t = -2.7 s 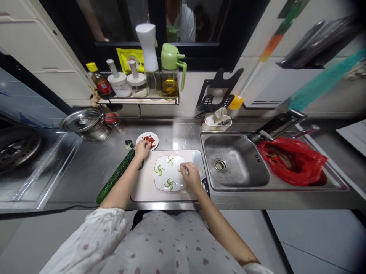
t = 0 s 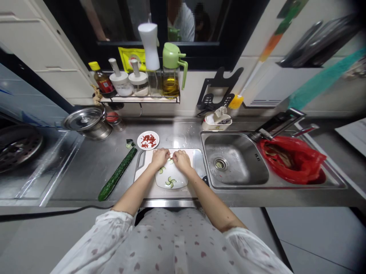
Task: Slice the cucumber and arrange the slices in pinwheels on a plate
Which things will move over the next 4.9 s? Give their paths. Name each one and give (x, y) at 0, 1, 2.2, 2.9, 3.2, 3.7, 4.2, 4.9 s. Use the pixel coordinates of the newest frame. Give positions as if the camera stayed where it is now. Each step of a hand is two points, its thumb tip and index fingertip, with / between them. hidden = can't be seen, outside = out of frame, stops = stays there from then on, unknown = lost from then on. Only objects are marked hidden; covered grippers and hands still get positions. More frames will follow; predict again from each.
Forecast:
small red chili piece: hidden hidden hidden (165, 151) (173, 159) (178, 164) (182, 167) (183, 166)
left hand: (168, 155)/(169, 155) (141, 144)/(141, 144) (147, 140)/(144, 141) (167, 152)/(166, 150) (174, 161)/(174, 156) (178, 163)/(179, 157) (177, 165)/(178, 163) (180, 166)/(182, 165)
right hand: (174, 156)/(174, 157) (178, 175)/(176, 176) (178, 175)/(175, 176) (178, 161)/(176, 161) (176, 160)/(175, 161) (181, 163)/(180, 164) (185, 167)/(184, 168) (184, 167)/(184, 168)

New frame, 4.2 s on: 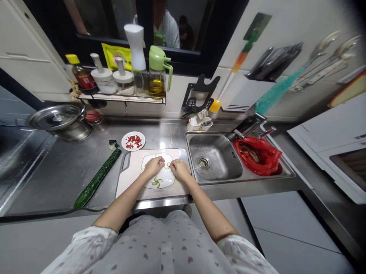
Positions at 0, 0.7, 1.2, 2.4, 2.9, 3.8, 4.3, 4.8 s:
small red chili piece: hidden hidden hidden hidden hidden hidden (152, 151) (160, 172)
left hand: (164, 164)/(164, 162) (166, 165)/(168, 164) (168, 165)/(168, 164) (127, 143)/(128, 142) (130, 142)/(129, 142) (135, 139)/(135, 139) (152, 150)/(151, 150) (159, 171)/(158, 173)
right hand: (171, 165)/(171, 167) (170, 166)/(170, 167) (171, 165)/(170, 166) (161, 172)/(160, 173) (165, 172)/(163, 172) (166, 171)/(164, 172) (164, 169)/(162, 170) (163, 171)/(162, 174)

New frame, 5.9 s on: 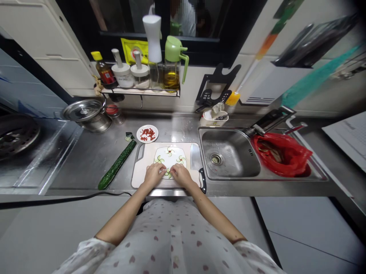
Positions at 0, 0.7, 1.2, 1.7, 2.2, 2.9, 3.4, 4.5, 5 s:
left hand: (165, 171)/(166, 170) (167, 170)/(167, 170) (167, 171)/(167, 171) (166, 170)/(166, 171) (167, 170)/(168, 171) (153, 147)/(153, 147) (145, 137)/(145, 136) (148, 132)/(147, 133) (156, 138)/(154, 138)
right hand: (171, 171)/(171, 172) (170, 171)/(170, 173) (171, 171)/(171, 172) (171, 170)/(171, 171) (171, 170)/(171, 172) (176, 167)/(174, 168) (178, 166)/(176, 168) (181, 166)/(180, 168) (176, 159)/(174, 161)

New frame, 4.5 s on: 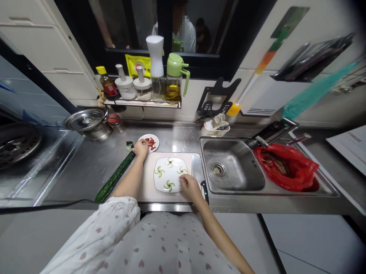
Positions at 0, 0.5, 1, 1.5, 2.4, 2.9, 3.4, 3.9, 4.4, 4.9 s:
small red chili piece: hidden (154, 150) (159, 156) (160, 160) (158, 169) stops
left hand: (148, 142)/(148, 143) (156, 149)/(154, 149) (159, 158)/(157, 154) (160, 162)/(160, 158) (156, 169)/(156, 165) (157, 169)/(158, 166) (157, 170)/(157, 167) (157, 169)/(157, 166) (157, 170)/(158, 167) (152, 170)/(152, 167)
right hand: (182, 179)/(180, 181) (176, 172)/(174, 173) (166, 159)/(164, 159) (163, 161)/(161, 162) (162, 170)/(161, 171) (162, 170)/(161, 172) (162, 170)/(161, 171) (162, 169)/(161, 170) (162, 169)/(161, 171) (175, 171)/(173, 172)

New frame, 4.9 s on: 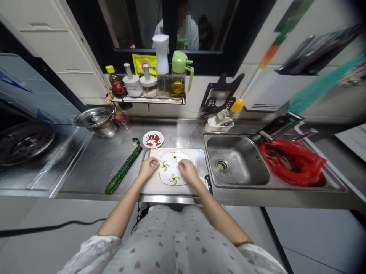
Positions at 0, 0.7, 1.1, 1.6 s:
left hand: (157, 164)/(157, 161) (159, 171)/(158, 170) (163, 177)/(161, 172) (162, 175)/(159, 170)
right hand: (180, 165)/(178, 166) (190, 177)/(191, 172) stops

